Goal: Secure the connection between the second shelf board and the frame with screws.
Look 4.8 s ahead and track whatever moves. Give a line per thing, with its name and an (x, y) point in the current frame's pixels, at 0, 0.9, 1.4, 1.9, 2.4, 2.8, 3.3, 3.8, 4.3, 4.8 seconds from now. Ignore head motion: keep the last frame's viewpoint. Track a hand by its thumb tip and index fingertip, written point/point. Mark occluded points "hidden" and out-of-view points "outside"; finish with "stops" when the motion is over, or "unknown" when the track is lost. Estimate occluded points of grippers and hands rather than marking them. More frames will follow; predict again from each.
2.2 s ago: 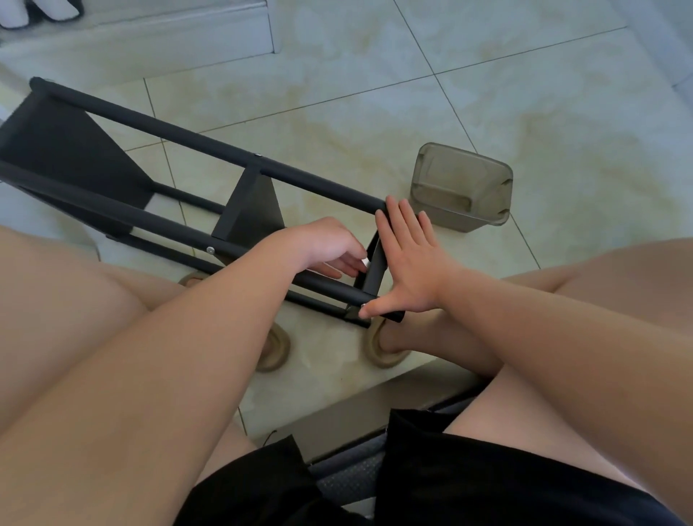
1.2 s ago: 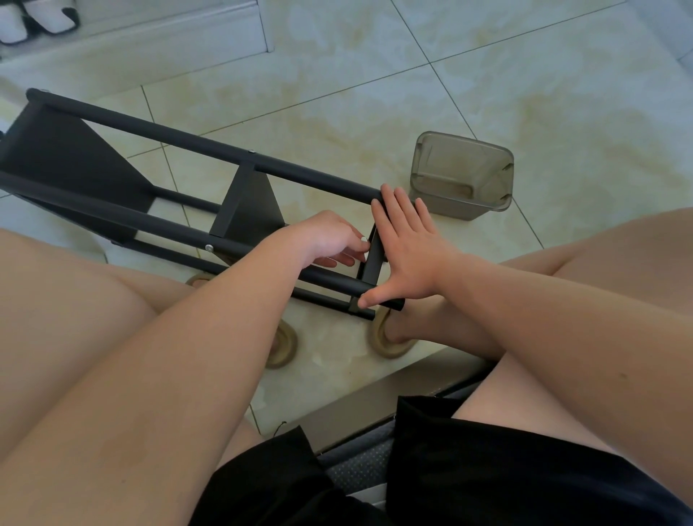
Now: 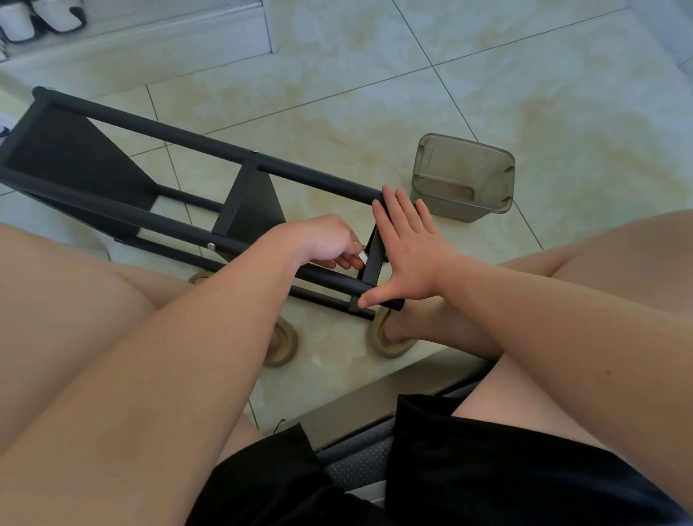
small silver wrench: (363, 257) (357, 267) (352, 263) (361, 242) (367, 236) (364, 243) (363, 251) (362, 255) (358, 261) (357, 266)
left hand: (358, 246)/(363, 254) (348, 263)/(350, 270) (343, 260)/(351, 259) (363, 245)/(368, 244) (368, 237)/(372, 233) (364, 244)/(365, 251) (364, 243)/(365, 253) (359, 243)/(362, 252) (348, 254)/(355, 266) (346, 262)/(352, 267)

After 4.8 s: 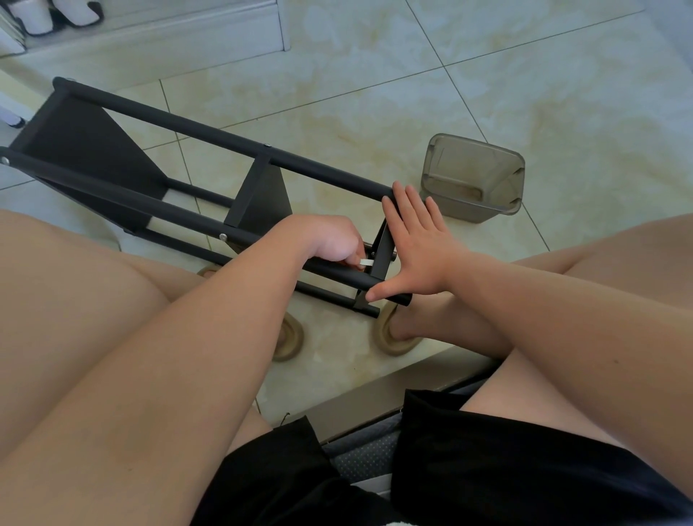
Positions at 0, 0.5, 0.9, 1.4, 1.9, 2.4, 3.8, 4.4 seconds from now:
small silver wrench: (366, 262) (365, 262) (366, 257) (369, 234) (375, 242) (374, 246) (368, 256) (364, 263)
left hand: (355, 258)/(361, 264) (353, 258)/(360, 259) (353, 250)/(361, 255) (370, 232)/(370, 231) (374, 233)/(379, 237) (373, 235)/(374, 245) (358, 244)/(366, 253) (350, 257)/(351, 266)

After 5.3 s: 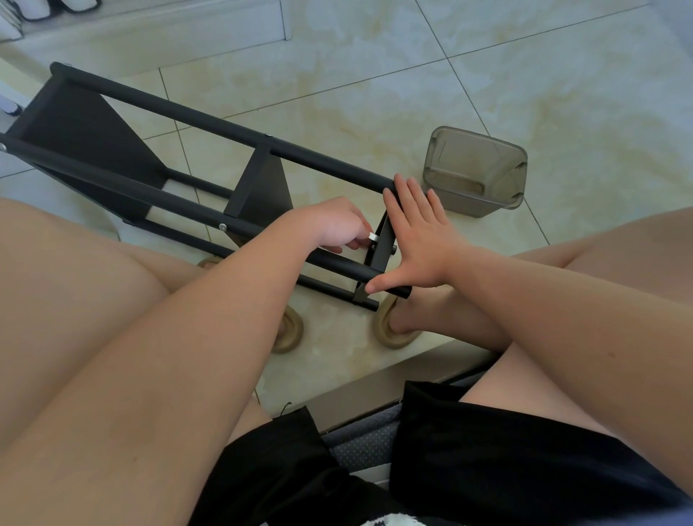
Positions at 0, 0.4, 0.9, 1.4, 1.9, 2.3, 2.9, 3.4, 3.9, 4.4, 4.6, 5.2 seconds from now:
small silver wrench: (372, 236) (372, 227) (376, 230) (375, 236) (373, 243) (372, 241) (371, 243) (369, 247) (364, 255) (364, 252) (357, 254) (372, 229)
left hand: (363, 232)/(371, 234) (370, 215)/(372, 218) (378, 223)/(381, 232) (374, 228)/(375, 237) (369, 232)/(374, 242) (367, 230)/(372, 241) (367, 231)/(372, 241) (362, 235)/(367, 244) (353, 249)/(353, 261) (350, 246)/(352, 254) (350, 249)/(359, 251) (372, 227)/(374, 227)

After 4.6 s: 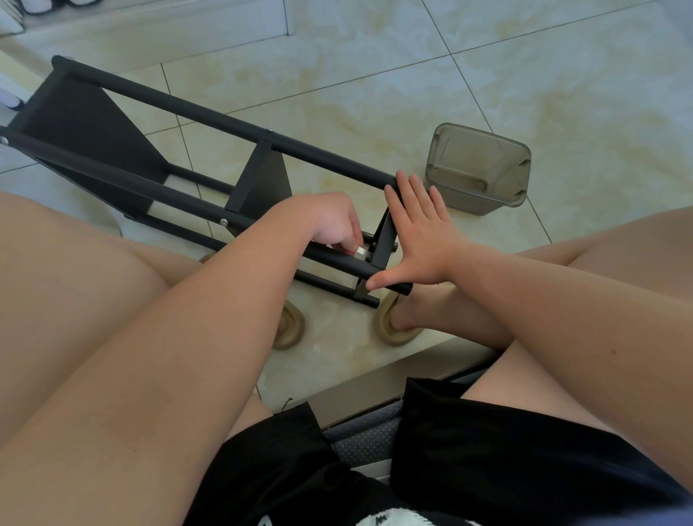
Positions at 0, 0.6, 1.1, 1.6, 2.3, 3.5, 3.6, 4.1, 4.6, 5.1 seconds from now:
black three-tier shelf rack: (260, 185) (260, 188) (261, 186) (260, 186) (260, 186) (272, 170) (267, 152) (269, 135) (265, 109) (254, 86)
small silver wrench: (360, 251) (375, 226) (376, 236) (373, 240) (369, 245) (348, 87) (337, 68) (306, 57) (313, 20) (304, 115)
left hand: (353, 246)/(361, 248) (374, 224)/(376, 224) (376, 224)/(375, 236) (372, 226)/(372, 237) (361, 234)/(366, 244) (312, 89)/(318, 93) (304, 70)/(309, 76) (289, 64)/(292, 65) (290, 22)/(292, 25) (284, 117)/(287, 120)
right hand: (362, 284)/(389, 184) (361, 283)/(389, 183) (361, 284)/(389, 183) (361, 283)/(388, 183) (361, 283)/(388, 183) (389, 210)/(380, 107) (387, 187)/(377, 90) (359, 86)/(353, 36) (376, 45)/(381, 32) (350, 136)/(354, 119)

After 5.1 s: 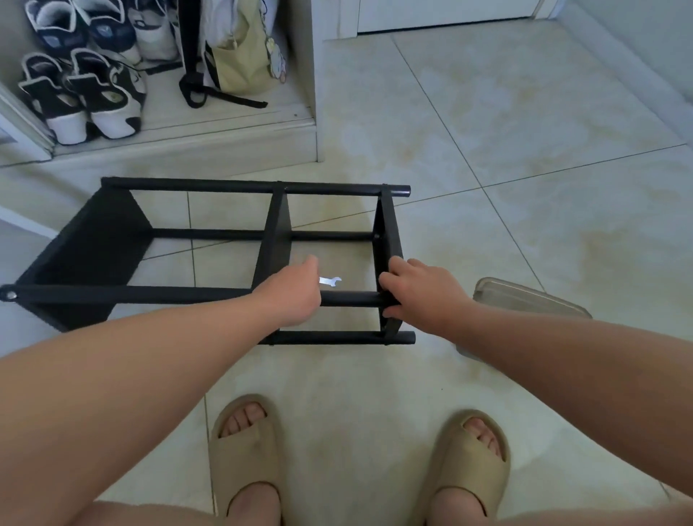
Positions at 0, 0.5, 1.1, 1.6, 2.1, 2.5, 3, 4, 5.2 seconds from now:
black three-tier shelf rack: (274, 249) (267, 265) stops
small silver wrench: (329, 281) (317, 319) (357, 314) (367, 305) (367, 301) (369, 303) (368, 309) (362, 321) (365, 301)
left hand: (306, 281)/(308, 286) (297, 315)/(299, 320) (349, 312)/(351, 311) (369, 306)/(369, 308) (369, 303)/(369, 301) (370, 297)/(371, 303) (365, 301)/(367, 307) (353, 322)/(356, 327) (366, 296)/(366, 298)
right hand: (382, 309)/(388, 287) (375, 349)/(367, 289) (367, 344)/(367, 269) stops

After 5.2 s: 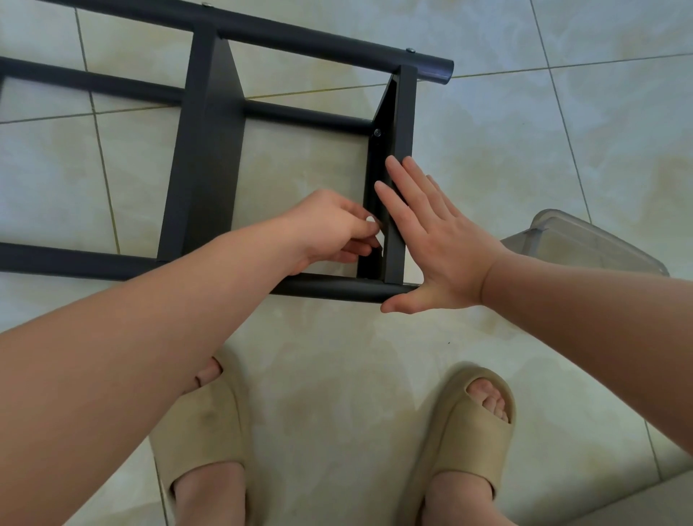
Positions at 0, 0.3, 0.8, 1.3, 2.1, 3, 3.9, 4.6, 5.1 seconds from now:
small silver wrench: (376, 230) (376, 239) (377, 239) (375, 245) (371, 254) (365, 266) (378, 227) (378, 237) (374, 245)
left hand: (378, 223)/(378, 226) (377, 228)/(378, 234) (375, 230)/(375, 239) (369, 232)/(375, 244) (356, 246)/(363, 257) (354, 270)/(366, 265) (382, 221)/(379, 223) (376, 228)/(378, 236) (365, 234)/(370, 243)

